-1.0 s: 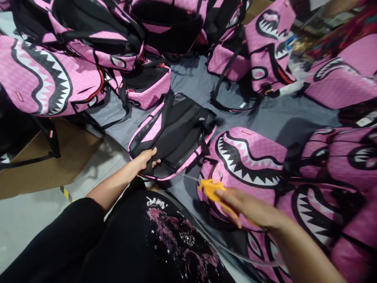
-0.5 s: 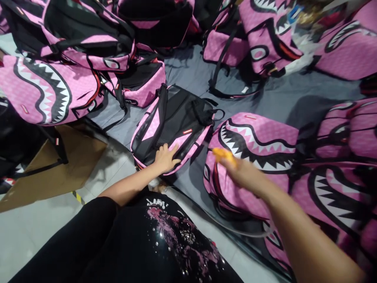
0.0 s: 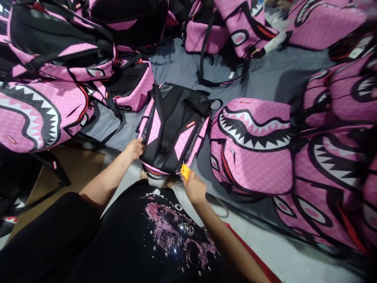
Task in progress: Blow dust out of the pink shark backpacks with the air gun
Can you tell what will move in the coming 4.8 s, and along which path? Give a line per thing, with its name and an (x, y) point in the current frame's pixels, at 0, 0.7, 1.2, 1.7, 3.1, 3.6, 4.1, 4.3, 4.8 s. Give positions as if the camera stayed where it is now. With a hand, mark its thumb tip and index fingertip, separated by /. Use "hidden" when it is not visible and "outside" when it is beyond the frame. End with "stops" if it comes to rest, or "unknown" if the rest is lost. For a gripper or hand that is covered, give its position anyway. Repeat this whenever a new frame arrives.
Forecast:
pink shark backpack: (174, 130) (174, 129) (176, 123) (173, 124) (175, 116) (195, 127) (188, 115) (184, 118) (187, 122)
yellow air gun: (186, 172) (185, 177) (187, 199) (169, 193) hidden hidden (204, 145) (212, 154) (186, 159)
left hand: (143, 138)/(145, 139) (140, 132)/(157, 138) (146, 127)/(162, 135) (155, 145)/(157, 144) (167, 123)/(170, 121) (208, 144)/(200, 143) (191, 124)/(182, 124) (187, 117)/(178, 120) (195, 122)/(185, 123)
right hand: (185, 177)/(192, 176) (185, 180)/(190, 178) (182, 201)/(185, 199) (167, 198)/(169, 200) unknown

